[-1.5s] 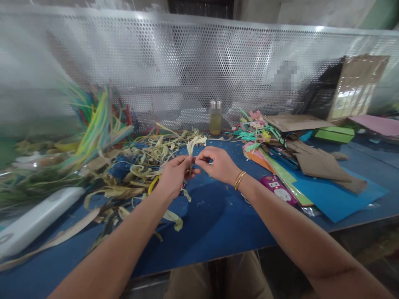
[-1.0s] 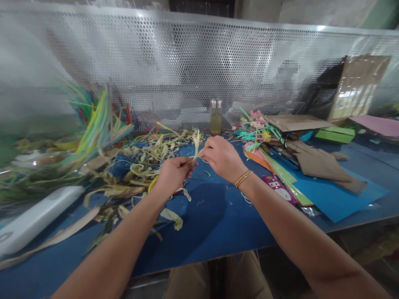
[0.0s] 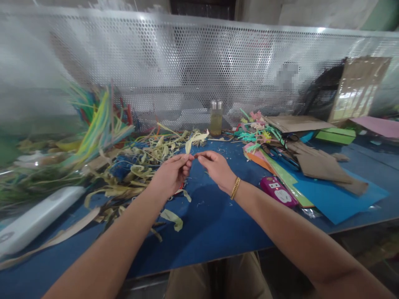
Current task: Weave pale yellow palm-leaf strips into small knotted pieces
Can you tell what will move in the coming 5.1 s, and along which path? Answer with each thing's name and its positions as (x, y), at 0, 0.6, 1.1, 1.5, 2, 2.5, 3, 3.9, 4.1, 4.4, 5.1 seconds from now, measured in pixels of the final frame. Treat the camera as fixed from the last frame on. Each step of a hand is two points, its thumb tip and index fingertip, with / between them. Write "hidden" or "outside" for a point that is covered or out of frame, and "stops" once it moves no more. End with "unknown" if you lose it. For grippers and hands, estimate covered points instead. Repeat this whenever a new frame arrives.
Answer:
pale yellow palm-leaf piece with blue tie: (192, 145) (194, 144) (201, 150) (200, 150) (199, 149) (213, 161) (213, 160) (196, 146) (199, 153) (194, 161) (202, 151)
left hand: (193, 159)/(193, 159) (193, 157)/(195, 159) (192, 161)/(192, 172) (192, 162)/(192, 169) (196, 164)/(197, 166) (203, 173)/(202, 176) (204, 173)/(204, 175) (192, 158)/(192, 161) (192, 160)/(194, 164) (193, 166)/(194, 172) (194, 163)/(195, 165)
right hand: (198, 159)/(195, 161) (197, 155)/(199, 160) (195, 157)/(199, 162) (195, 159)/(197, 168) (198, 162)/(194, 155) (199, 166)/(198, 168) (197, 159)/(202, 163) (197, 163)/(199, 168) (196, 166)/(199, 172) (197, 163)/(198, 169) (196, 160)/(193, 161)

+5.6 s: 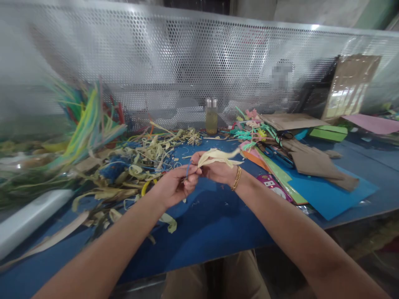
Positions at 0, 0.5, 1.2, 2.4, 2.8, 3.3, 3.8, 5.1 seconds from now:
pale yellow palm-leaf piece with blue tie: (209, 158) (192, 144) (199, 150) (197, 162) (195, 165) (198, 172) (197, 176) (188, 178)
left hand: (198, 170)/(198, 173) (189, 160)/(191, 160) (193, 161)/(195, 164) (186, 162)/(188, 163) (194, 164)/(194, 163) (199, 177)/(199, 177) (202, 180)/(197, 180) (190, 178)/(185, 177)
right hand: (192, 164)/(196, 164) (196, 156)/(200, 154) (191, 157)/(197, 161) (191, 166)/(197, 168) (193, 173)/(191, 173) (205, 178)/(204, 180) (198, 173)/(198, 176) (192, 174)/(191, 175)

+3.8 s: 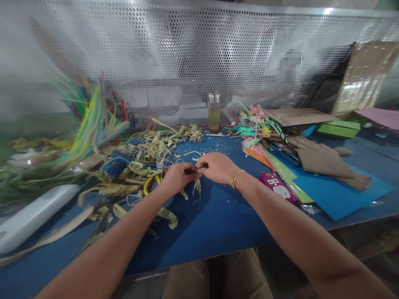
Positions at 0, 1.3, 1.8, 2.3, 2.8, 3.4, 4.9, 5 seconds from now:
pale yellow palm-leaf piece with blue tie: (198, 173) (189, 175) (187, 173) (190, 172) (193, 168) (189, 170) stops
left hand: (203, 177)/(198, 177) (191, 174)/(186, 173) (191, 172)/(185, 172) (193, 174)/(182, 167) (193, 173)/(186, 168) (191, 171)/(190, 172) (188, 164)/(187, 171) (187, 163)/(186, 171)
right hand: (199, 170)/(199, 173) (193, 171)/(192, 172) (189, 176)/(188, 176) (192, 169)/(194, 173) (192, 168)/(196, 173) (193, 167)/(194, 170) stops

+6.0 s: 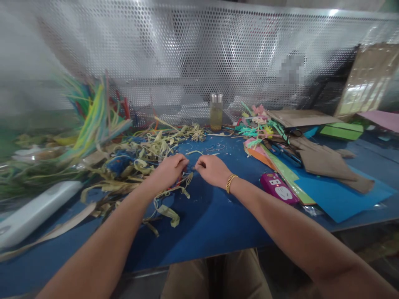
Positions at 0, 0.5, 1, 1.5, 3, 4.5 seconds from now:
pale yellow palm-leaf piece with blue tie: (191, 172) (193, 163) (196, 166) stops
left hand: (189, 160)/(184, 170) (187, 156)/(187, 161) (186, 162)/(181, 168) (187, 156)/(183, 164) (194, 162)/(191, 160) (199, 164)/(194, 166)
right hand: (197, 166)/(198, 172) (198, 165)/(199, 169) (202, 163)/(202, 168) (201, 161)/(202, 165) (197, 156)/(200, 146) (198, 162)/(195, 163)

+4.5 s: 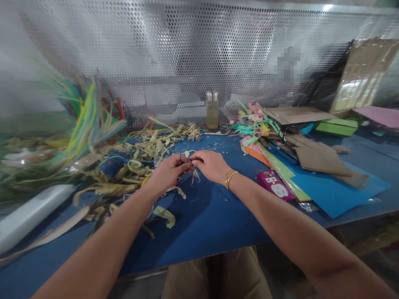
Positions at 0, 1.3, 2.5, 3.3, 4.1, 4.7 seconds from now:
pale yellow palm-leaf piece with blue tie: (193, 167) (189, 164) (189, 164) (193, 169) (194, 168) (164, 138)
left hand: (194, 164)/(189, 166) (189, 162)/(188, 162) (186, 160)/(180, 161) (184, 155)/(177, 162) (196, 166)/(192, 168) (161, 144)/(158, 147)
right hand: (193, 162)/(190, 163) (193, 162)/(190, 162) (193, 156)/(192, 156) (190, 162)/(190, 166) (190, 159)/(189, 161) (181, 172)/(184, 175)

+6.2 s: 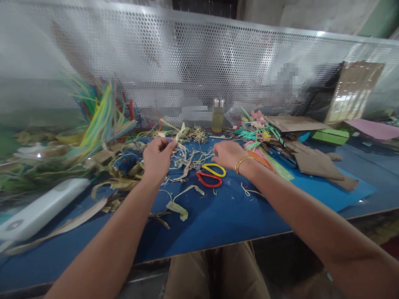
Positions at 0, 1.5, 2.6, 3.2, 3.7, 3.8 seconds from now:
pale yellow palm-leaf piece with blue tie: (179, 135) (199, 160) (204, 165) (207, 164) (207, 162) (207, 161)
scissors with red and yellow handles: (205, 173) (225, 188) (230, 199) (218, 208) (219, 203) (219, 202)
left hand: (176, 142)/(174, 145) (199, 165)/(195, 164) (205, 172)/(201, 171) (206, 171)/(202, 171) (208, 169)/(203, 170) (208, 168)/(202, 170)
right hand: (213, 160)/(215, 154) (223, 175)/(212, 188) (229, 185)/(216, 197) (221, 189)/(203, 205) (221, 188)/(205, 200) (221, 188)/(206, 200)

